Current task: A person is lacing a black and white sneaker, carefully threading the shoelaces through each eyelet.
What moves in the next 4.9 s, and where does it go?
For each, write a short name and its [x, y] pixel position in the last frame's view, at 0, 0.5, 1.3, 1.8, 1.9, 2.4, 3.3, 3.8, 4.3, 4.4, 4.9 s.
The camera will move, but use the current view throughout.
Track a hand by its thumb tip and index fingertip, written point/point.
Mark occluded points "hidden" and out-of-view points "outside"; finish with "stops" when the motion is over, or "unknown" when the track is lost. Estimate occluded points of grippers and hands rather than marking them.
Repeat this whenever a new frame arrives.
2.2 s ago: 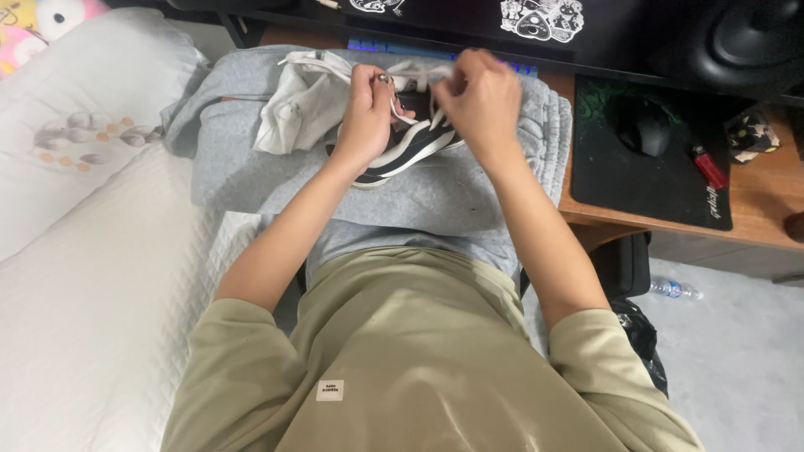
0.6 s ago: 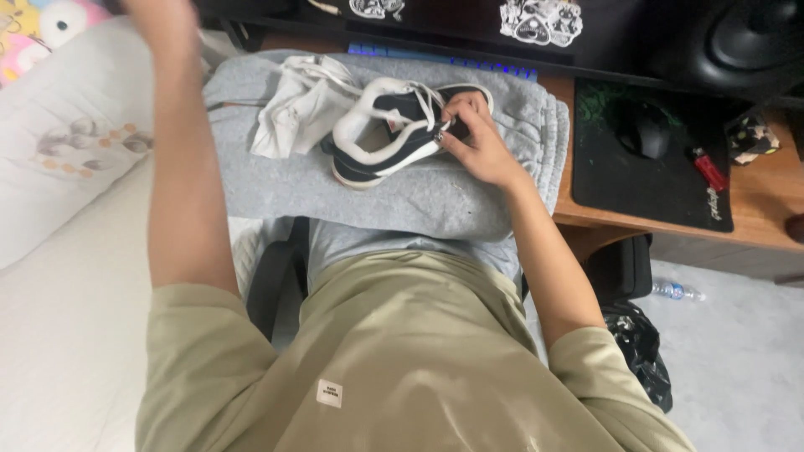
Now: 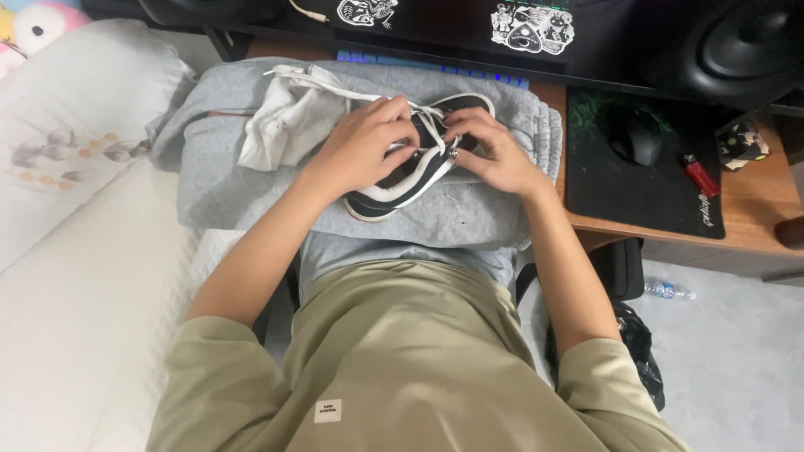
white shoelace: [425, 119] [425, 122] [416, 113] [415, 100] [415, 92] [419, 87] [418, 74] [427, 39] [413, 79] [400, 100] [425, 58]
left hand: [409, 152]/[404, 148] [402, 157]/[394, 157] [381, 98]/[392, 81] [397, 73]/[392, 84] [406, 61]/[394, 76] [402, 57]/[374, 78] [377, 57]/[382, 68] [347, 36]/[348, 66] [349, 69]/[356, 89] [373, 73]/[379, 95] [383, 74]/[387, 97]
right hand: [448, 152]/[447, 141] [447, 144]/[449, 143] [454, 129]/[446, 114] [451, 93]/[430, 83] [432, 93]/[411, 97] [428, 88]/[421, 105] [442, 81]/[430, 101] [506, 41]/[496, 63] [476, 63]/[470, 42] [444, 70]/[425, 48] [458, 51]/[464, 69]

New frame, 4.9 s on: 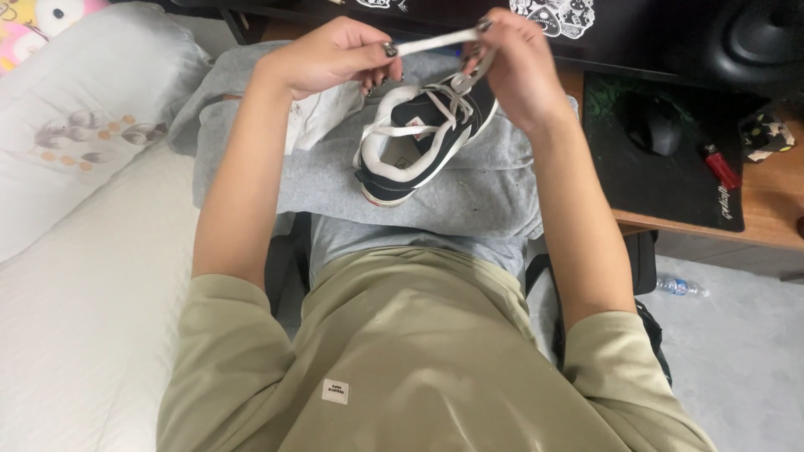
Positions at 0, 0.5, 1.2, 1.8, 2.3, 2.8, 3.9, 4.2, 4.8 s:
black and white sneaker: [421, 134] [421, 134] [420, 135] [420, 134] [421, 134] [421, 134] [433, 149] [443, 159] [447, 160]
white shoelace: [440, 41] [445, 29] [406, 57] [402, 61] [401, 63] [403, 63] [447, 102] [471, 121] [478, 125]
left hand: [397, 57]/[400, 82] [394, 68]/[412, 77] [391, 67]/[400, 61] [393, 75]/[400, 68] [397, 79]/[401, 72] [403, 85]/[407, 71] [441, 111]/[445, 94] [466, 126]/[470, 118] [475, 127]/[477, 120]
right hand: [474, 35]/[479, 53] [479, 25]/[473, 50] [429, 90]/[412, 68] [417, 88]/[405, 87] [419, 91]/[409, 85] [414, 94]/[413, 88] [467, 114]/[468, 120] [478, 143]/[492, 150] [482, 144]/[492, 152]

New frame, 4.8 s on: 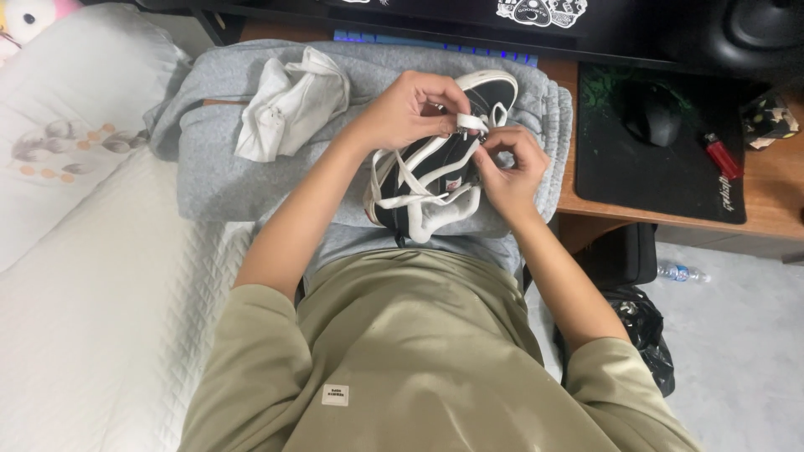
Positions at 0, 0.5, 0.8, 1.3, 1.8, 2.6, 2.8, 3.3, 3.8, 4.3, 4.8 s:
black and white sneaker: [438, 161] [437, 155] [435, 153] [426, 148] [411, 139] stops
white shoelace: [470, 123] [467, 116] [465, 122] [438, 93] [402, 69] [415, 87] [425, 98] [403, 81] [395, 72] [423, 106] [411, 96]
left hand: [467, 125]/[468, 118] [460, 121]/[463, 110] [458, 129]/[461, 119] [437, 111]/[443, 104] [400, 85]/[395, 85] [383, 66]/[361, 75] [380, 72]/[364, 73] [370, 70]/[371, 62] [366, 68]/[366, 56] [363, 72]/[368, 61] [371, 70]/[376, 61]
right hand: [475, 142]/[485, 149] [470, 140]/[472, 145] [464, 144]/[465, 141] [442, 129]/[445, 127] [408, 102]/[415, 108] [443, 95]/[446, 99] [507, 121]/[509, 123] [414, 109]/[420, 109] [425, 98]/[436, 95] [498, 151]/[500, 139] [449, 124]/[442, 118]

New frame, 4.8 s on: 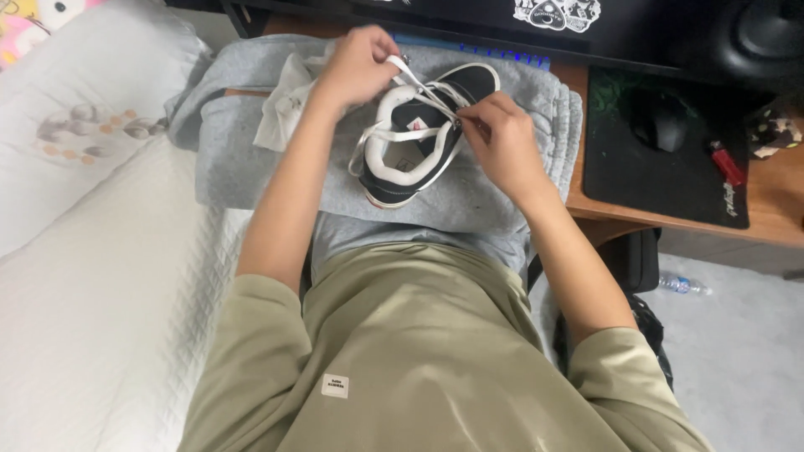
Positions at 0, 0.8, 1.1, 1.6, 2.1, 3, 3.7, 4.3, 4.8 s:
white shoelace: [430, 95] [458, 107] [459, 122] [449, 114] [454, 122] [456, 125] [452, 126] [450, 121] [444, 109]
left hand: [393, 69]/[397, 60] [409, 93]/[414, 79] [411, 92]/[418, 80] [408, 89]/[424, 78] [409, 90]/[428, 79] [411, 91]/[418, 86] [407, 91]/[424, 83] [420, 106]/[426, 87] [392, 95]/[402, 83]
right hand: [466, 122]/[459, 116] [566, 143]/[549, 136] [504, 156]/[503, 139] [470, 130]/[466, 131] [478, 150]/[476, 152] [482, 155]/[460, 156] [481, 162]/[470, 178] [468, 113]/[484, 118] [476, 119]/[456, 103]

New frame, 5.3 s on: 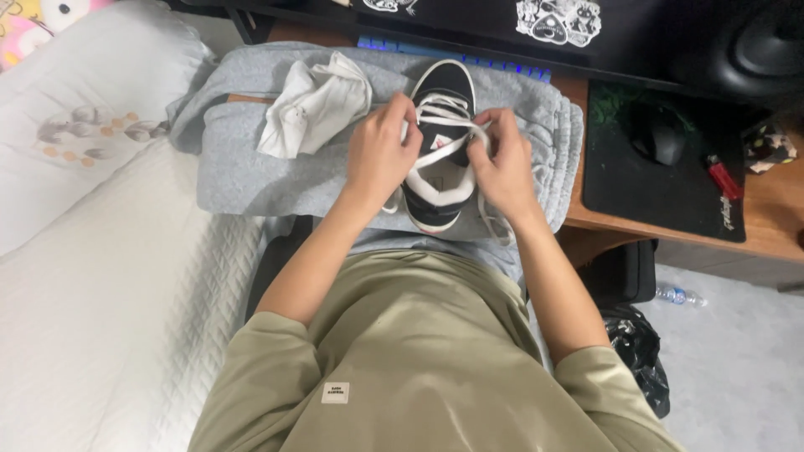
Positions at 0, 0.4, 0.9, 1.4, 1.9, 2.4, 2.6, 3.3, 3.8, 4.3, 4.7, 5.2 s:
white shoelace: [447, 121] [448, 117] [462, 120] [466, 104] [444, 97] [447, 85] [435, 88] [421, 83] [444, 85] [477, 86] [468, 82] [450, 94]
left hand: [411, 125]/[411, 120] [427, 153]/[411, 115] [439, 162]/[422, 139] [435, 124]/[419, 143] [430, 59]/[424, 51] [407, 57]/[409, 47] [380, 68]/[385, 60] [347, 22]/[344, 18] [427, 23]/[416, 49] [440, 24]/[453, 31] [435, 11]/[424, 49] unknown
right hand: [477, 143]/[480, 121] [481, 133]/[474, 123] [499, 114]/[499, 106] [518, 85]/[523, 77] [480, 114]/[466, 91] [476, 95]/[475, 118] [478, 96]/[476, 112] [482, 121]/[474, 118] [456, 114]/[439, 124] [474, 136]/[485, 130] [490, 101]/[481, 99] [479, 142]/[477, 132]

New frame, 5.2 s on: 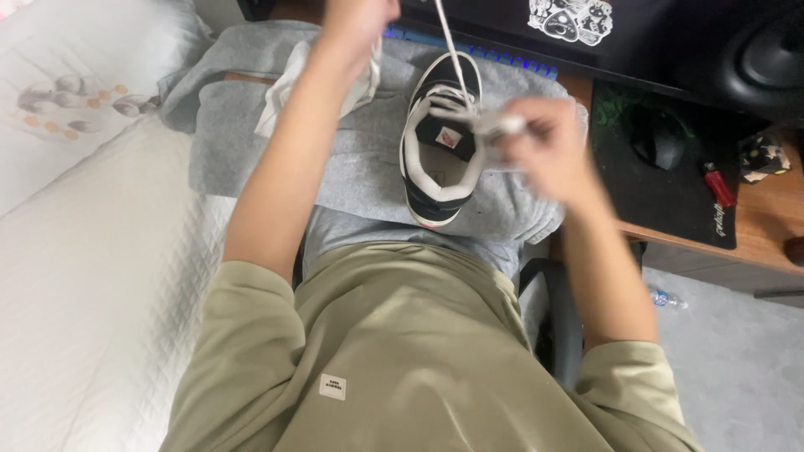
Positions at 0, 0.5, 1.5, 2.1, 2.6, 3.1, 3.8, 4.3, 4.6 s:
black and white sneaker: [443, 139] [443, 139] [443, 139] [447, 138] [474, 142] [475, 143] [477, 143] [473, 144] [470, 142]
white shoelace: [462, 88] [451, 88] [452, 51] [413, 78] [470, 93] [485, 91] [499, 106] [490, 103] [483, 102]
right hand: [490, 140]/[489, 128] [525, 110]/[538, 90] [514, 10]/[511, 45] [418, 119]/[439, 122] [509, 124]/[509, 128] [508, 129]/[508, 130] [508, 130]/[509, 131] [499, 128]/[497, 125] [492, 124]/[490, 124]

